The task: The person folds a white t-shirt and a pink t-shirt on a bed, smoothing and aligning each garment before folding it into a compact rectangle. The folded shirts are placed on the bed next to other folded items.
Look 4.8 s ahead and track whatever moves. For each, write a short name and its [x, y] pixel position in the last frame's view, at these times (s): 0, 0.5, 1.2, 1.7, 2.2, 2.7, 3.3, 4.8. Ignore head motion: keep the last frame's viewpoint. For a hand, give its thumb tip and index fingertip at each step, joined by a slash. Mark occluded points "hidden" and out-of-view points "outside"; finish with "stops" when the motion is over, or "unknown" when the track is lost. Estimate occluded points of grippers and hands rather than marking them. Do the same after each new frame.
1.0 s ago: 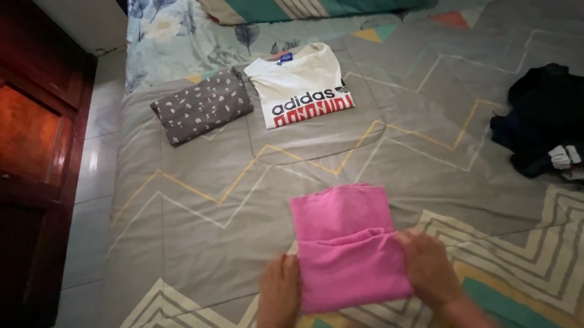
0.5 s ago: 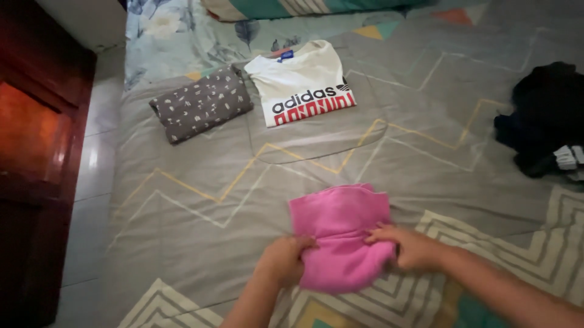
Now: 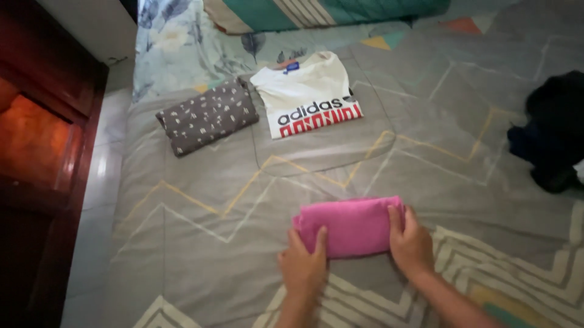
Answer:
pink t-shirt: [350, 228] [338, 225] [338, 222] [372, 165] [431, 88] [445, 64] [402, 69] [399, 84]
black garment: [558, 117] [558, 117] [558, 117] [558, 117] [558, 117] [558, 117] [558, 117] outside
left hand: [323, 231]/[301, 231] [298, 233]/[292, 238] [322, 219]/[284, 235] [343, 145]/[327, 159] [394, 68]/[374, 90] [413, 53]/[397, 73] [375, 63]/[364, 78] [507, 106]/[488, 80]
right hand: [391, 209]/[395, 211] [387, 194]/[393, 192] [349, 217]/[396, 198] [400, 154]/[412, 172] [464, 72]/[472, 96] [468, 53]/[478, 70] [416, 57]/[427, 71] outside

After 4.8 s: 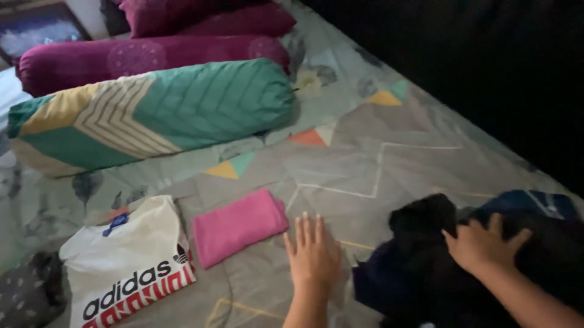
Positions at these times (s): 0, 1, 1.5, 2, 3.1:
black garment: [474, 269] outside outside outside outside
left hand: [337, 244]/[315, 215] [286, 327]/[245, 257] outside unknown
right hand: [445, 236]/[461, 240] [187, 322]/[223, 298] unknown

